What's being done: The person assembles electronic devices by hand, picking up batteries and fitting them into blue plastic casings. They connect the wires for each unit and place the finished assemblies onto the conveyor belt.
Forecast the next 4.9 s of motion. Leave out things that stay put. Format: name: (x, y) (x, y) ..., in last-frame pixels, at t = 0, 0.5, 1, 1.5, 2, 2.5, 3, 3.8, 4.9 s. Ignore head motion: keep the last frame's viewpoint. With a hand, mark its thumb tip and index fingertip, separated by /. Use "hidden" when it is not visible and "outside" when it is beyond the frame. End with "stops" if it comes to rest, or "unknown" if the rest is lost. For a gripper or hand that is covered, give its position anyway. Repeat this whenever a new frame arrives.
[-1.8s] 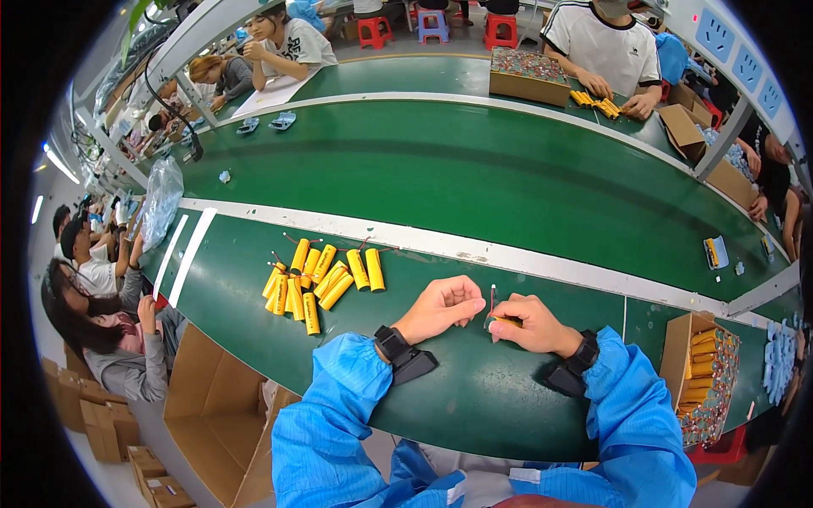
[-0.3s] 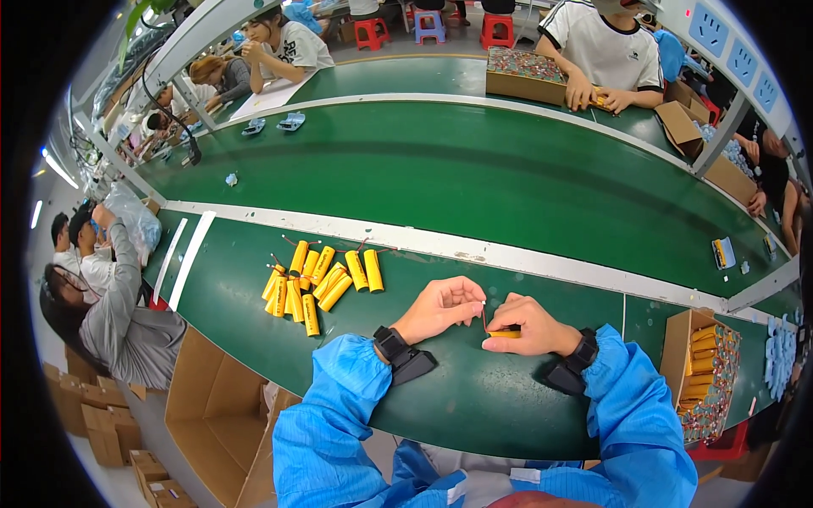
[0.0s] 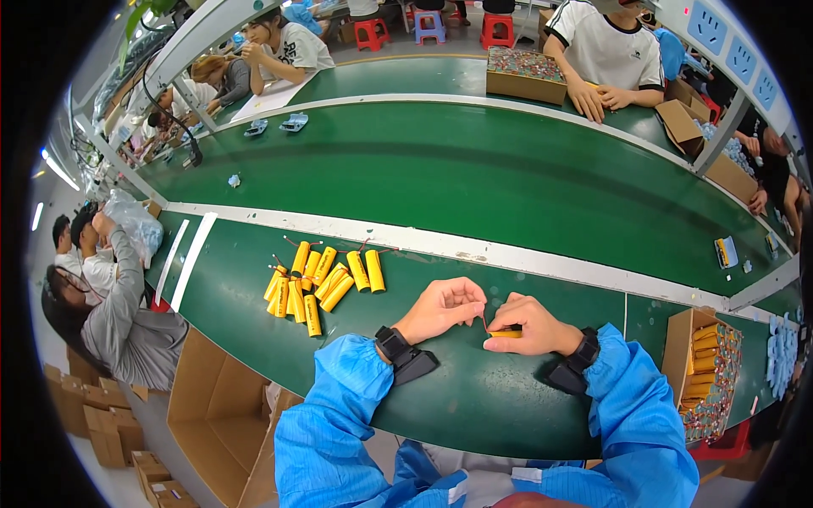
yellow battery with wire lead: (507, 334) (508, 332) (516, 328) (512, 331) (511, 331) (511, 331) (511, 332) (522, 330) (526, 317)
right hand: (488, 349)/(495, 338) (487, 347)/(495, 338) (499, 320)/(500, 321) (498, 320)/(515, 317) (497, 320)/(517, 318) (497, 322)/(517, 320) (496, 324)/(520, 321) (503, 314)/(510, 316) (499, 301)/(501, 305)

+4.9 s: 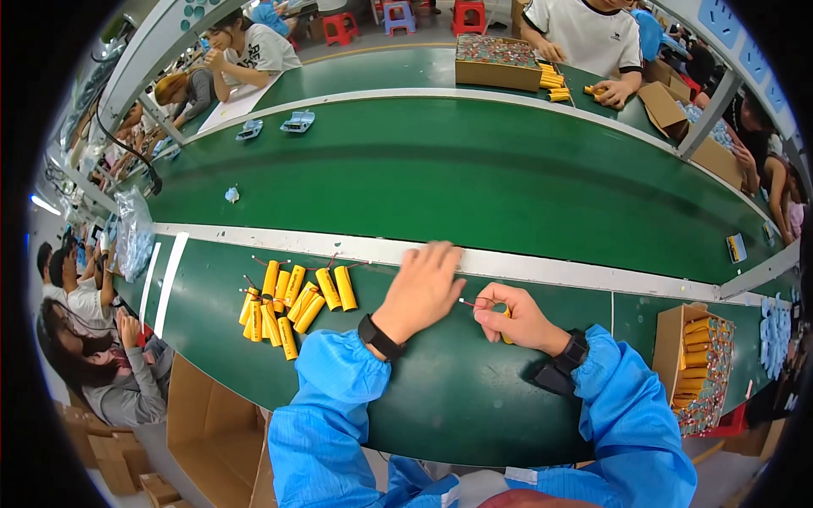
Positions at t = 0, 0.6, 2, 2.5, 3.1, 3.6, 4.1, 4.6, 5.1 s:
left hand: (460, 282)/(457, 249) (469, 307)/(462, 304) (476, 293)/(462, 292) unknown
right hand: (477, 311)/(480, 315) (477, 309)/(477, 309) (477, 312)/(482, 310) (477, 311)/(483, 311) (478, 311)/(483, 311) (479, 311)/(484, 309) (480, 309)/(485, 309) (483, 305)/(483, 307) (494, 288)/(480, 297)

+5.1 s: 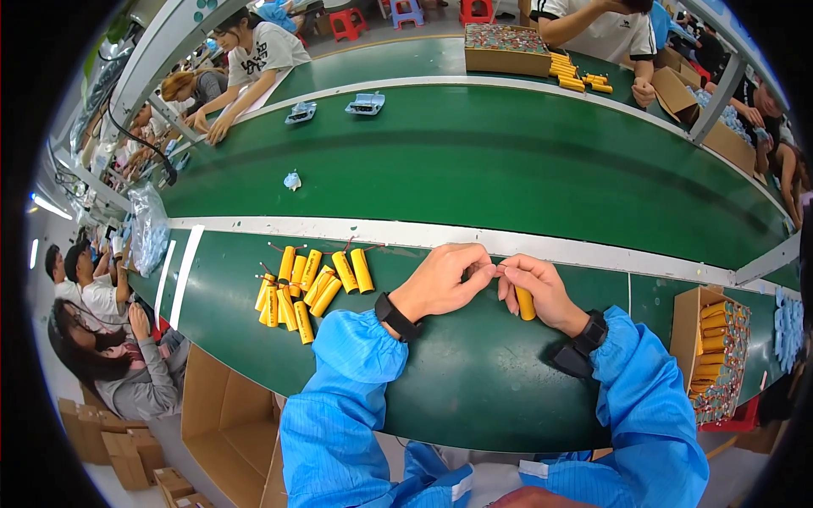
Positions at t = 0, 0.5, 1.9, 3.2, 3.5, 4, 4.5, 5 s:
yellow battery with wire lead: (525, 300) (523, 302) (523, 294) (528, 310) (507, 329) (517, 337) (511, 344) (507, 339)
light blue plastic casing: (365, 104) (365, 104) (461, 119) (478, 321) (474, 320) (475, 316) (475, 315) (469, 319)
left hand: (491, 270)/(483, 270) (432, 165)/(417, 159) (435, 160)/(433, 98) (479, 305)/(457, 286) (481, 309)/(454, 296) (475, 314)/(456, 295) stops
right hand: (510, 268)/(496, 277) (503, 267)/(495, 278) (507, 254)/(499, 264) (503, 266)/(498, 276) (490, 286)/(485, 294) (476, 296)/(476, 292) (473, 297)/(472, 295) (476, 291)/(475, 293)

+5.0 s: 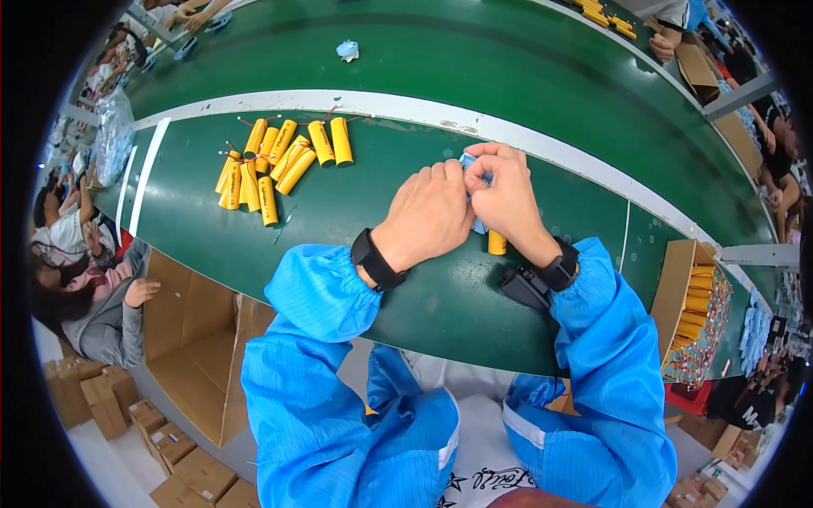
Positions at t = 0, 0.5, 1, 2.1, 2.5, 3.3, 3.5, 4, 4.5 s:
yellow battery with wire lead: (497, 239) (504, 221) (520, 190) (470, 185) (485, 189) (490, 191) (492, 185) (484, 183) (475, 182)
left hand: (467, 200)/(452, 182) (476, 200)/(453, 183) (478, 202)/(456, 187) (455, 217)/(441, 191) (439, 226)/(455, 191) (441, 221)/(466, 187) (441, 219)/(461, 189) (437, 219)/(452, 195) (441, 187)/(437, 167)
right hand: (468, 180)/(466, 182) (506, 226)/(514, 200) (527, 198)/(527, 177) (468, 207)/(463, 190) (472, 211)/(468, 196) (467, 207)/(473, 182) (468, 202)/(477, 175) (465, 210)/(463, 181) (454, 212)/(466, 161)

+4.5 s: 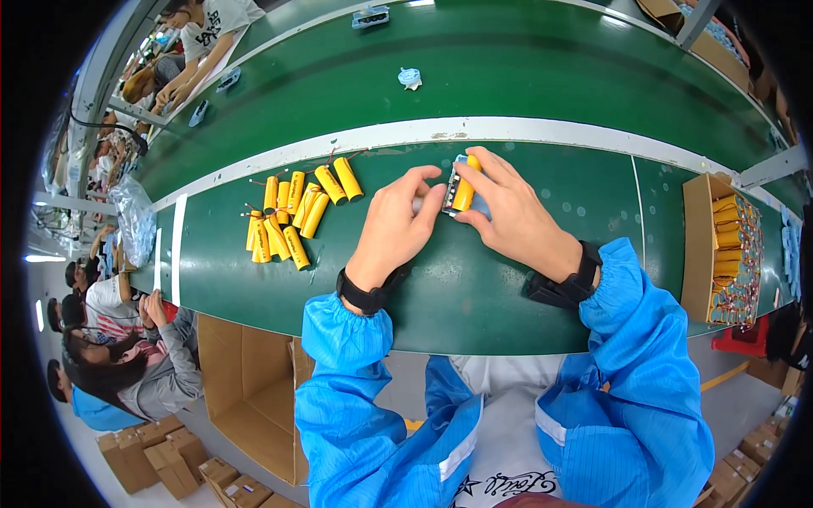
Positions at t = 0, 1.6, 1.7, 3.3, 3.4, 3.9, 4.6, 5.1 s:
yellow battery with wire lead: (466, 183) (469, 177) (467, 177) (606, 70) stops
light blue plastic casing: (465, 188) (477, 190) (475, 190) (610, 78) stops
yellow battery with wire lead: (347, 178) (347, 178) (347, 178) (451, 146) hidden hidden hidden hidden
left hand: (447, 195)/(439, 179) (477, 192)/(467, 153) (478, 194)/(468, 154) (447, 175)/(431, 130) (392, 171)/(388, 140) (359, 146)/(374, 137) (329, 157)/(353, 145) (344, 158)/(363, 156)
right hand: (466, 215)/(462, 165) (471, 216)/(479, 153) (472, 215)/(478, 153) (448, 144)/(437, 145) (401, 125)/(391, 145) (374, 168)/(376, 175) (365, 167)/(368, 179) (364, 177)/(367, 187)

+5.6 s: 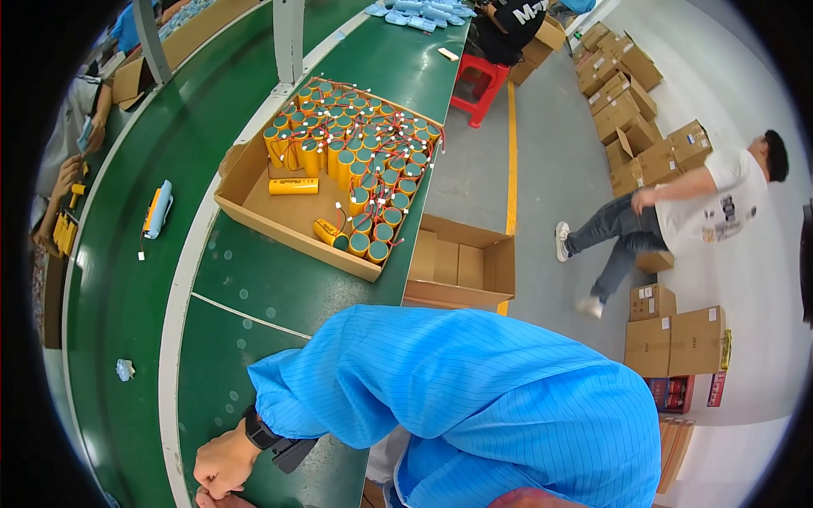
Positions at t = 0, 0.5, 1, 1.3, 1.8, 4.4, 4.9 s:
yellow battery with wire lead: hidden hidden (225, 472) (230, 489) (220, 470) stops
left hand: (204, 501)/(206, 489) (211, 496)/(217, 490) (206, 482)/(207, 474) (208, 476)/(205, 469) (210, 472)/(209, 463) stops
right hand: (222, 494)/(229, 490) (225, 491)/(232, 490) (209, 465)/(216, 471) (219, 472)/(227, 476) (226, 478)/(232, 475) unknown

